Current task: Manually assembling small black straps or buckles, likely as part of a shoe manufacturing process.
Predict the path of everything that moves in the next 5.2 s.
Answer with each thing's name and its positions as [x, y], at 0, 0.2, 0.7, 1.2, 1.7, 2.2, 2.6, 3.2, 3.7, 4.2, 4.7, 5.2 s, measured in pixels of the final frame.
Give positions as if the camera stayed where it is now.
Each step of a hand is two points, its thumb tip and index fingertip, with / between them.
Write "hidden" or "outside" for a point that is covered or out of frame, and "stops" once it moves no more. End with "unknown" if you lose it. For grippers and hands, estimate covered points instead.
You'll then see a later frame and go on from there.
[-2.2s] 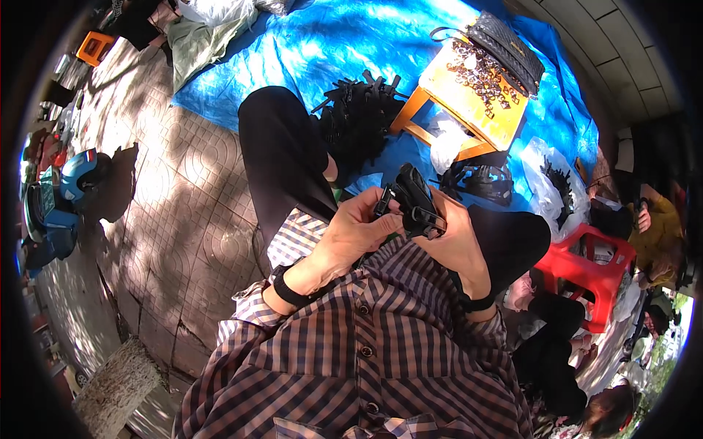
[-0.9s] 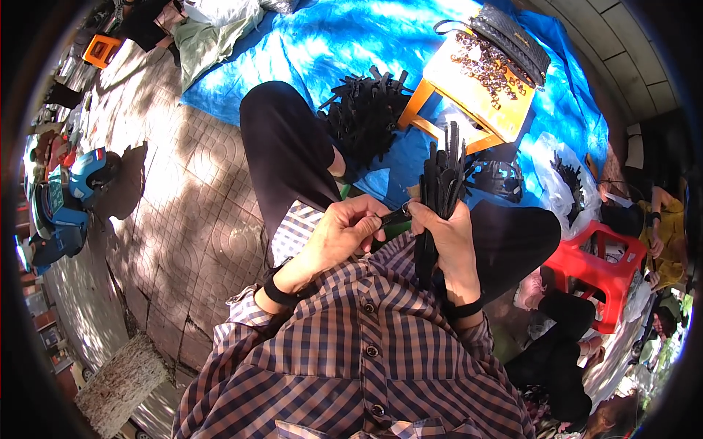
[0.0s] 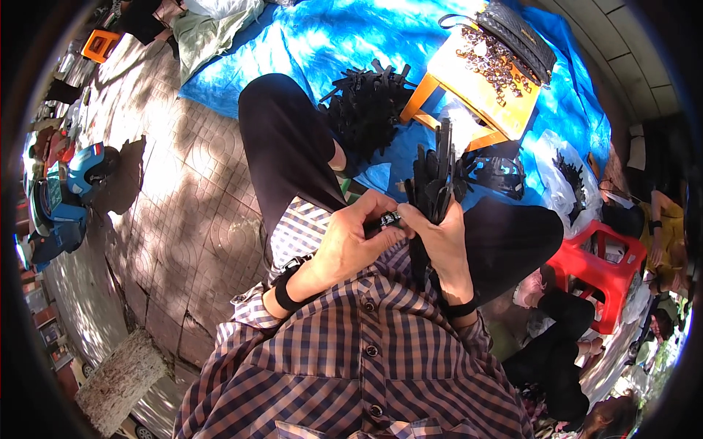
bundle of black straps: [432, 198] [437, 204] [449, 202] [449, 201] [451, 201] [454, 190] [439, 193] [433, 195] [430, 196] [430, 193] stops
short black strap: [380, 224] [382, 225] [388, 220] [385, 219] [387, 220] [401, 203] [385, 226] [393, 217] [389, 219] [390, 214] [393, 203] [386, 214]
small metal buckle: [390, 219] [393, 221] [405, 220] [399, 215] [396, 215] [394, 212] [393, 215] [391, 219] [383, 226] [383, 227] [380, 222] [380, 222]
left hand: [400, 225]/[395, 210] [402, 228]/[393, 218] [393, 223]/[390, 212] [396, 223]/[389, 211] [395, 224]/[389, 212] [385, 203]/[396, 209] [387, 211]/[392, 205] [386, 221]/[383, 215] [379, 227]/[379, 222] [377, 230]/[380, 226] [374, 221]/[373, 217] [374, 224]/[375, 219]
right hand: [402, 206]/[408, 198] [404, 212]/[412, 195] [414, 202]/[423, 205] [416, 199]/[422, 199] [419, 197]/[426, 201] [423, 192]/[427, 181] [403, 199]/[416, 188] [407, 196]/[409, 198] [401, 201]/[404, 205] [405, 198]/[406, 208] [419, 189]/[407, 198] [398, 198]/[403, 214]

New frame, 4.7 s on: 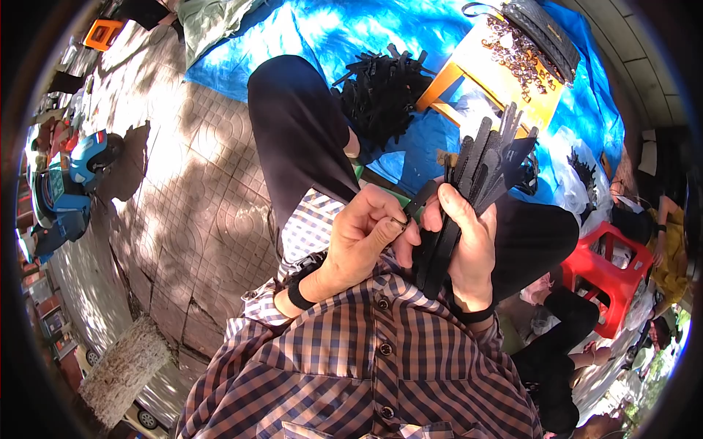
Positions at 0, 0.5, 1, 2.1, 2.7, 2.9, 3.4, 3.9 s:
bundle of black straps: [466, 194] [463, 192] [468, 206] [461, 194] [451, 194] [459, 189] [472, 183] [457, 196]
short black strap: [417, 202] [409, 213] [407, 216] [414, 202] [413, 185] [429, 199] [420, 187] [413, 192]
small metal buckle: [403, 222] [403, 222] hidden [410, 207] [407, 196] [419, 208] [408, 203] [408, 201]
left hand: [397, 221]/[396, 216] [396, 223]/[397, 217] [393, 221]/[393, 215] [398, 199]/[406, 199] [407, 206]/[401, 192] [411, 217]/[412, 203] [402, 211]/[416, 216] [399, 206]/[408, 199]
right hand: [447, 189]/[433, 197] [424, 197]/[428, 214] [421, 203]/[429, 205] [426, 196]/[430, 195] [442, 182]/[430, 185] [440, 191]/[434, 178] [452, 174]/[452, 172] [422, 203]/[430, 192]

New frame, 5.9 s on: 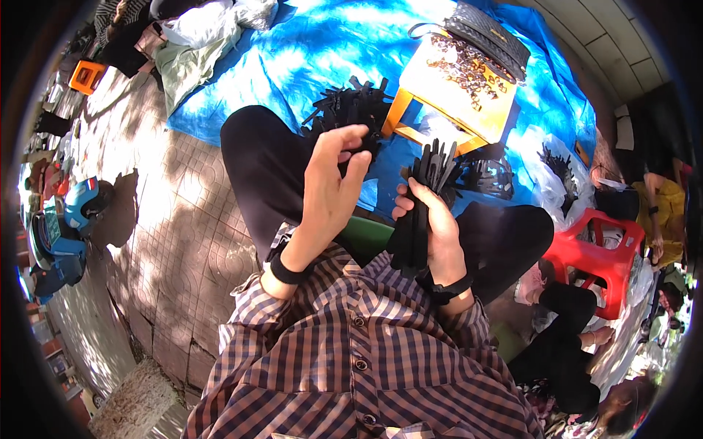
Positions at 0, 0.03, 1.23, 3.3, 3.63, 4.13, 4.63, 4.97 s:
bundle of black straps: [423, 201] [427, 202] [513, 109] [421, 205] [398, 210] [404, 210] [395, 218] [390, 216]
short black strap: hidden hidden [360, 201] [392, 232] [370, 235] [370, 239] hidden hidden
small metal buckle: hidden hidden hidden [403, 231] [377, 229] hidden hidden hidden
left hand: [360, 154]/[359, 135] [368, 165]/[370, 146] [360, 204]/[364, 184] [373, 240]/[385, 208] [363, 237]/[374, 219] [360, 243]/[362, 232] [377, 249]/[367, 239] [370, 245]/[366, 243]
right hand: [416, 179]/[407, 181] [419, 178]/[411, 180] [500, 109]/[509, 110] [406, 234]/[407, 204] [386, 239]/[386, 211] [384, 232]/[386, 216] [378, 236]/[380, 222] [377, 235]/[378, 213]

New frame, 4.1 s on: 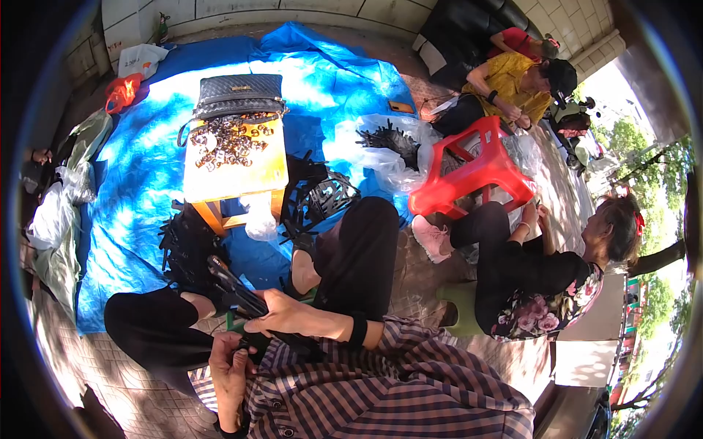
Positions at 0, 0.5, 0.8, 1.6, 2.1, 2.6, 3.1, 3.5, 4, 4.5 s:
bundle of black straps: [250, 303] [247, 315] [242, 317] [262, 308] [262, 303] [259, 302] [258, 304] [245, 309] [251, 305] [243, 308]
short black strap: [247, 341] hidden hidden [247, 351] [244, 351] [244, 348] [250, 344] [254, 360] [250, 356] [246, 359]
small metal buckle: hidden hidden hidden [257, 339] [250, 339] [248, 338] [247, 342] [246, 346] stops
left hand: [245, 348]/[240, 340] [256, 345]/[246, 342] [250, 345]/[246, 346] [259, 346]/[249, 339] [256, 347]/[244, 345] [252, 345]/[240, 343] [248, 348]/[249, 344] [240, 343]/[252, 339] [241, 350]/[238, 341] [242, 350]/[236, 348]
right hand: [246, 331]/[246, 315] [241, 340]/[244, 323] [240, 339]/[236, 320] [246, 332]/[257, 330] [243, 324]/[254, 327] [242, 324]/[251, 325] [242, 324]/[252, 324] [231, 334]/[235, 324] [230, 328]/[230, 304] [228, 327]/[234, 321]

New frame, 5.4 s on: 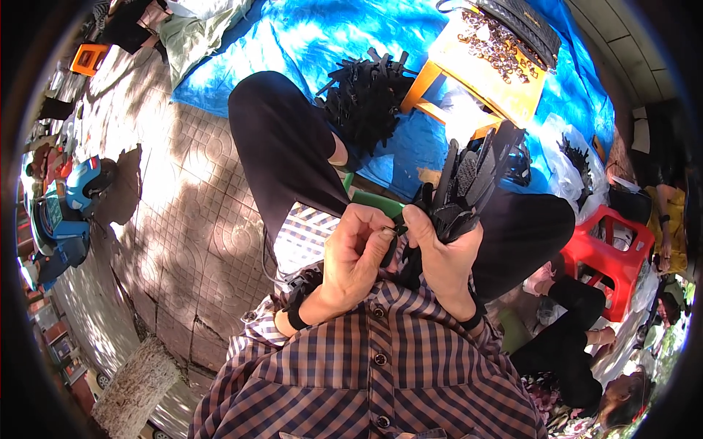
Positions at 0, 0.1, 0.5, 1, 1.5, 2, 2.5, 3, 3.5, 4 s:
bundle of black straps: [453, 206] [452, 201] [433, 200] [439, 206] [443, 204] [442, 204] [466, 198] [457, 199] [459, 189] [475, 198]
short black strap: [391, 246] [390, 247] [388, 252] [385, 251] [383, 246] [389, 240] [414, 199] [424, 209] [419, 210] [403, 183]
small metal buckle: [399, 229] hidden hidden hidden hidden [386, 222] [401, 211] [412, 223] [410, 221] [396, 199]
left hand: [388, 230]/[387, 224] [388, 230]/[387, 224] [389, 233]/[391, 228] [382, 235]/[382, 227] [382, 231]/[383, 227] [384, 221]/[380, 212] [390, 208]/[398, 205] [407, 229]/[411, 230] [404, 225]/[416, 234] [391, 208]/[400, 211]
right hand: [408, 209]/[419, 211] [411, 205]/[418, 209] [403, 203]/[408, 200] [406, 206]/[411, 216] [402, 206]/[415, 207] [400, 212]/[408, 205] [436, 191]/[432, 187] [437, 195]/[427, 198] [433, 183]/[438, 178] [434, 189]/[440, 180]

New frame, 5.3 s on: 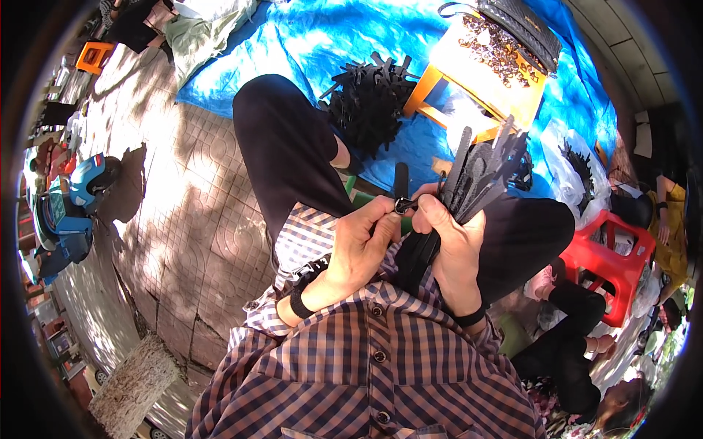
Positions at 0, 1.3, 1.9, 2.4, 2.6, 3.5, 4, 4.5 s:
bundle of black straps: [458, 201] [441, 201] [444, 198] [454, 198] [429, 205] [446, 190] [445, 189] [453, 183]
short black strap: [402, 189] [407, 205] [399, 196] [402, 210] [404, 209] [410, 203] [388, 107] hidden
left hand: [395, 214]/[402, 220] [393, 213]/[399, 203] [389, 215]/[392, 210] [394, 215]/[405, 221] [395, 217]/[406, 218] [405, 218]/[414, 234] [382, 127]/[368, 95] [423, 217]/[422, 207]
right hand: [424, 200]/[427, 191] [404, 218]/[412, 197] [408, 209]/[414, 202] [420, 201]/[430, 189] [411, 205]/[427, 188] [422, 182]/[426, 187] [438, 168]/[432, 161] [453, 157]/[445, 160]

